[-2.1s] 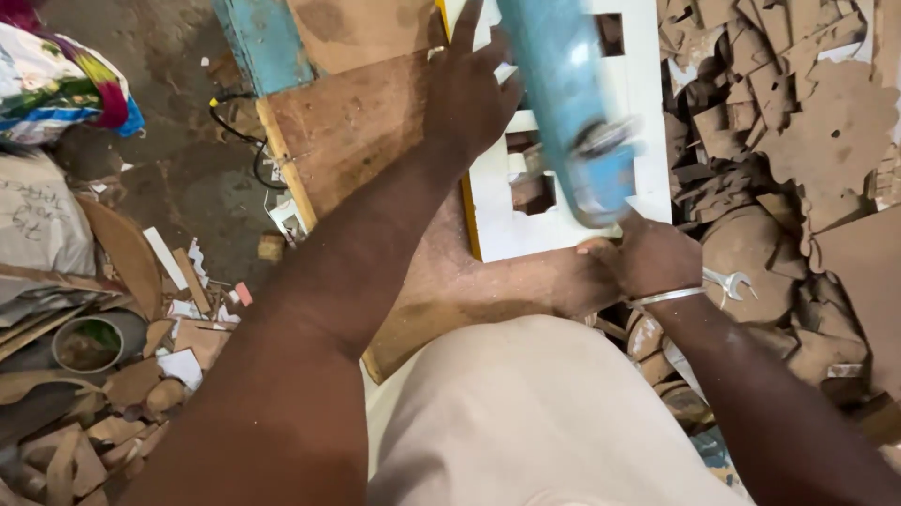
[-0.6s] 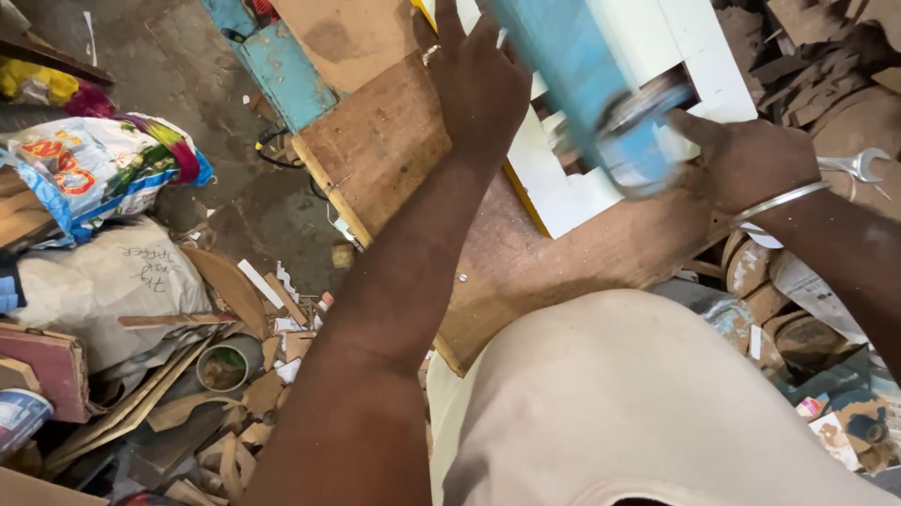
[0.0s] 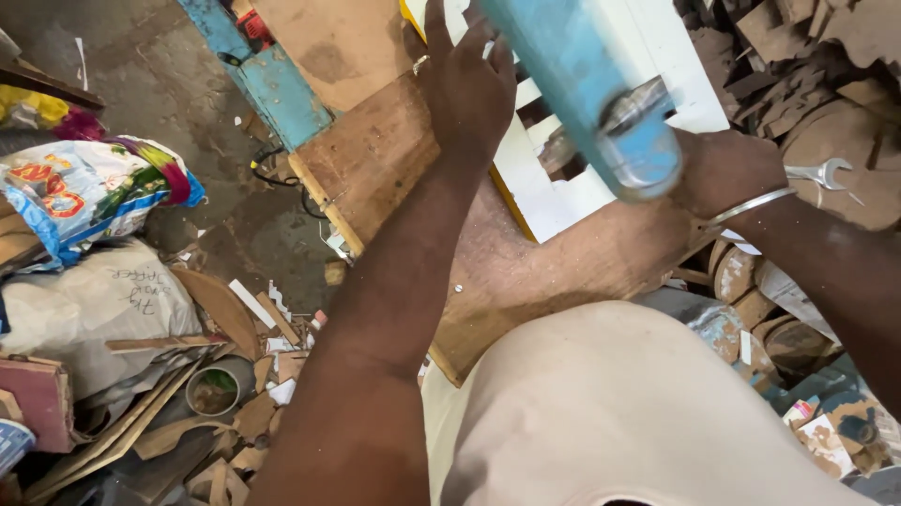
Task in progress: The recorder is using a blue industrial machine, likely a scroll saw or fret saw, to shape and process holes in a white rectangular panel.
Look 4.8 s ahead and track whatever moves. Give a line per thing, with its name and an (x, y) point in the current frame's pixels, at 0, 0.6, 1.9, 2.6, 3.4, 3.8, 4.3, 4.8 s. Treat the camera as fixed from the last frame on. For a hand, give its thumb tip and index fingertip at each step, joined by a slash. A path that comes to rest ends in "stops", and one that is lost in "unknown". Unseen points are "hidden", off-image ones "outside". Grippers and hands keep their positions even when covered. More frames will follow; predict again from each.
white panel with cut-out holes and yellow edge: (574, 87) (572, 76) (560, 65) (566, 52) (581, 49) (638, 82) (648, 190) (636, 191)
left hand: (503, 40)/(488, 29) (496, 44)/(486, 33) (484, 37)/(485, 11) (491, 33)/(488, 12) (499, 149)/(470, 118) (483, 138)/(464, 110) (481, 82)/(481, 57) (483, 71)/(485, 52)
right hand: (661, 184)/(660, 126) (643, 182)/(651, 115) (686, 159)/(674, 133) (666, 165)/(670, 126) (626, 183)/(637, 115) (631, 231)/(647, 183) (624, 297)/(620, 235) (650, 309)/(669, 207)

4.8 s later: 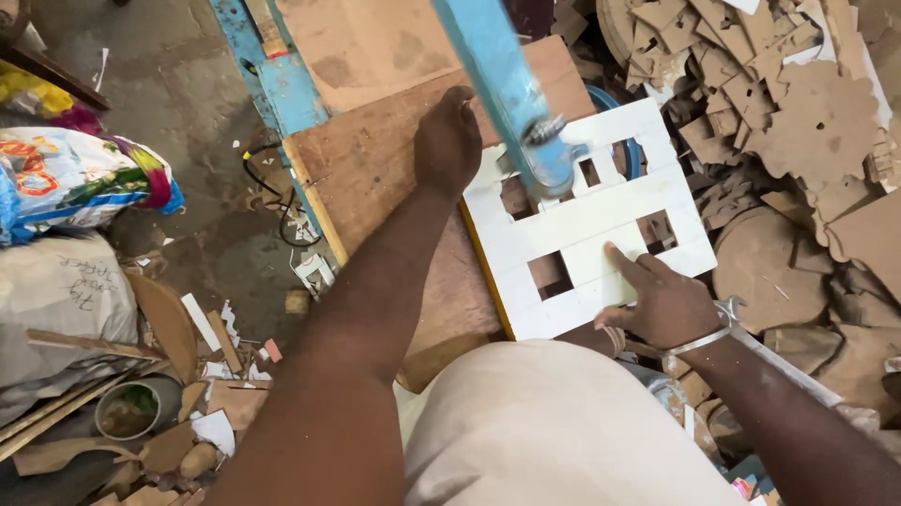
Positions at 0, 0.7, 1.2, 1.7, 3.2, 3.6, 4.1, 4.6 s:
white panel with cut-out holes and yellow edge: (584, 221) (587, 205) (586, 196) (588, 182) (592, 140) (601, 161) (584, 182) (576, 187)
left hand: (465, 105)/(468, 92) (464, 118)/(464, 104) (461, 111)/(458, 101) (461, 126)/(459, 120) (489, 168)/(484, 162) (494, 161)/(487, 166) (486, 153)/(482, 162) (488, 144)/(481, 158)
right hand: (593, 330)/(610, 241) (608, 315)/(610, 232) (610, 307)/(607, 224) (625, 281)/(616, 218) (642, 185)/(651, 160) (636, 220)/(650, 196) (617, 243)/(633, 218) (608, 247)/(626, 224)

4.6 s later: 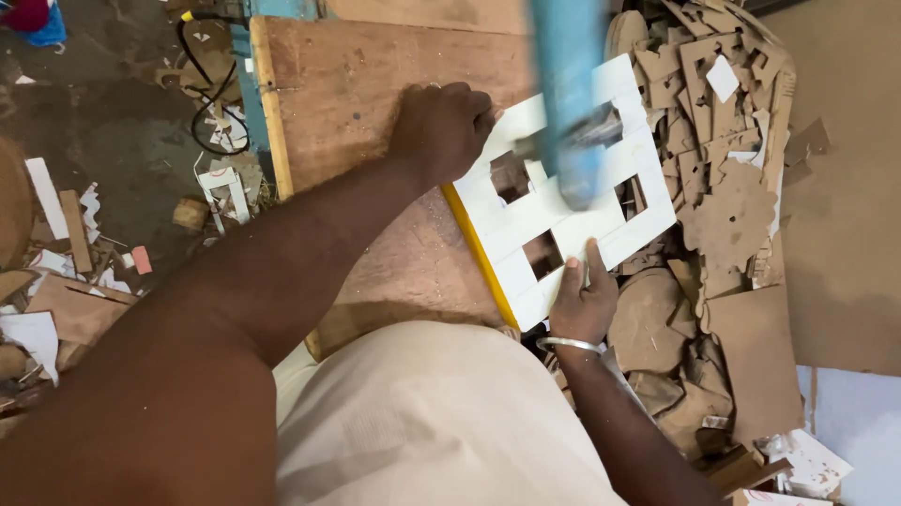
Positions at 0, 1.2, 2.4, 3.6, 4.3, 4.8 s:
white panel with cut-out holes and yellow edge: (563, 190) (579, 131) (582, 203) (568, 207) (579, 196) (587, 192)
left hand: (495, 113)/(480, 125) (478, 129)/(473, 123) (507, 106)/(490, 112) (514, 94)/(504, 99) (516, 72)/(504, 82) (517, 74)/(500, 83)
right hand: (572, 259)/(591, 242) (604, 206)/(617, 183) (564, 281)/(585, 256) (537, 308)/(579, 264) (547, 293)/(587, 246) (553, 288)/(589, 241)

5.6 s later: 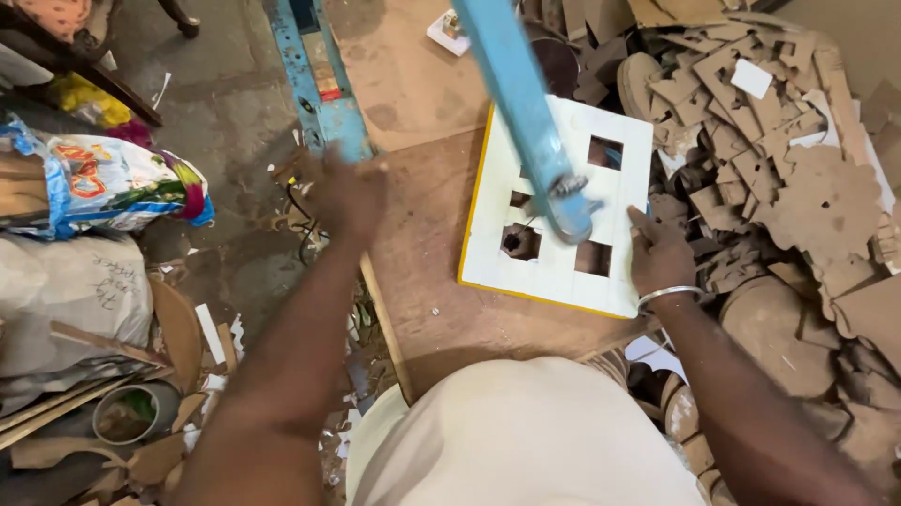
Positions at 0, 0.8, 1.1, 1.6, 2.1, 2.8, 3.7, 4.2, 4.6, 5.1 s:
silver open-ended wrench: hidden (688, 284) (658, 322) (607, 317) (591, 314) (643, 297) (641, 301) (653, 301) (658, 297) (677, 289)
left hand: (375, 168)/(338, 159) (377, 162)/(326, 161) (375, 159)/(322, 154) (365, 183)/(313, 174) (472, 91)/(404, 30) (672, 106)/(629, 23) (676, 123)/(628, 56) (681, 149)/(630, 107) (661, 183)/(624, 129) (659, 186)/(594, 174)
right hand: (635, 237)/(632, 213) (719, 200)/(712, 186) (719, 254)/(702, 249) (616, 298)/(600, 285) (595, 295)/(573, 293) (669, 281)/(648, 273) (664, 283)/(644, 277) (679, 280)/(656, 273) (679, 270)/(659, 267) (709, 246)/(686, 258)

